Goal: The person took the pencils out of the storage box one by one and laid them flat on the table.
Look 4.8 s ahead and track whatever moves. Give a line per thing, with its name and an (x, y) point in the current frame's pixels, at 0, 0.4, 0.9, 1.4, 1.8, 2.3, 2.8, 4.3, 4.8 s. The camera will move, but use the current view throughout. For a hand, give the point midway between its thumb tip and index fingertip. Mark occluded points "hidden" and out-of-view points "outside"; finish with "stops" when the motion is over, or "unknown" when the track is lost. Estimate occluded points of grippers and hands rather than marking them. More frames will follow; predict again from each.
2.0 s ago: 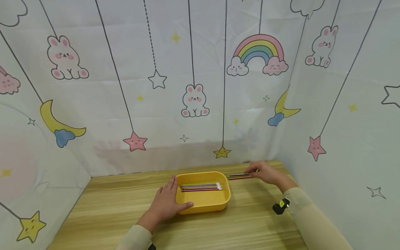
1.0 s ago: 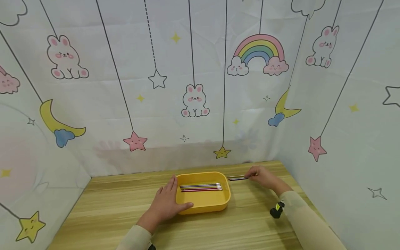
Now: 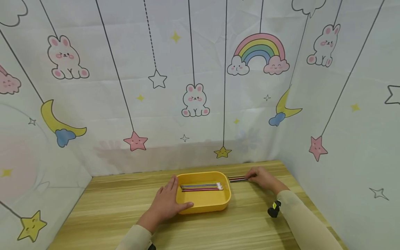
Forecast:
right hand: (242, 178) (242, 178) (242, 178) (242, 178) (241, 177) (237, 174) (224, 173) (196, 190) (197, 190)

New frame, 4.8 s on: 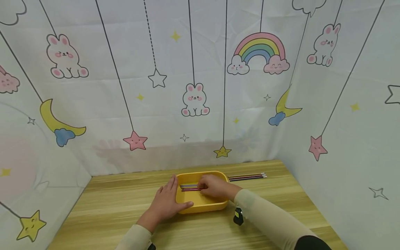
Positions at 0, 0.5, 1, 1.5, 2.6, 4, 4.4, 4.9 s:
red striped pencil: (201, 190) (201, 192) (201, 193) (201, 193) (204, 188) (226, 176) (234, 174) (240, 172)
right hand: (196, 190) (196, 192) (196, 192) (196, 192) (199, 187) (221, 176) (228, 173) (234, 171)

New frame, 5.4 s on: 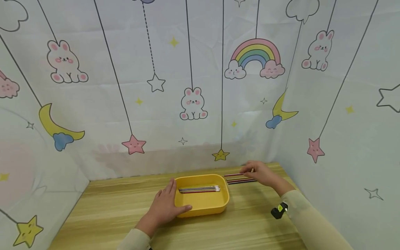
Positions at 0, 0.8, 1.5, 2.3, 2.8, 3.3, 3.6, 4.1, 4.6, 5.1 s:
red striped pencil: (242, 174) (245, 176) (246, 180) (246, 183) stops
right hand: (237, 173) (241, 175) (243, 178) (241, 181) (240, 181) (240, 183) (240, 183) (240, 182) (240, 182) (237, 178)

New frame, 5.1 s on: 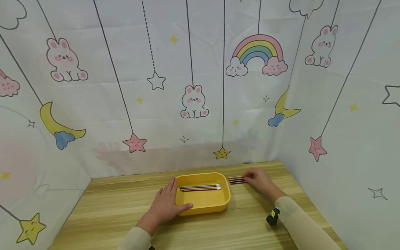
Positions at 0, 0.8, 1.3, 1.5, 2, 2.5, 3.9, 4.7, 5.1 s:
right hand: (239, 177) (210, 178) (200, 187) (199, 188) (198, 189) (197, 191) stops

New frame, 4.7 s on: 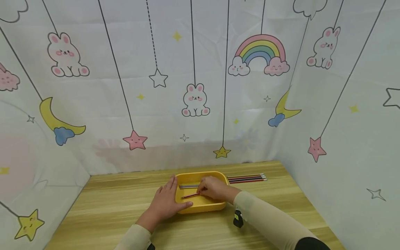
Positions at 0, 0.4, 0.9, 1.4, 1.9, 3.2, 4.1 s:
red striped pencil: (201, 194) (202, 192) (204, 187) (210, 185) (218, 182) (242, 177) (248, 177)
right hand: (195, 192) (196, 191) (199, 187) (204, 185) (212, 182) (235, 177) (242, 177)

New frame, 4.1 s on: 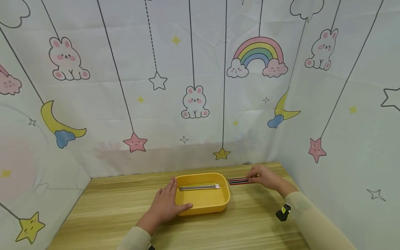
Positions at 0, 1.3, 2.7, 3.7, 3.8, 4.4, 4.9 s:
right hand: (242, 178) (244, 181) (243, 183) (243, 182) (242, 181) (228, 173) (215, 176)

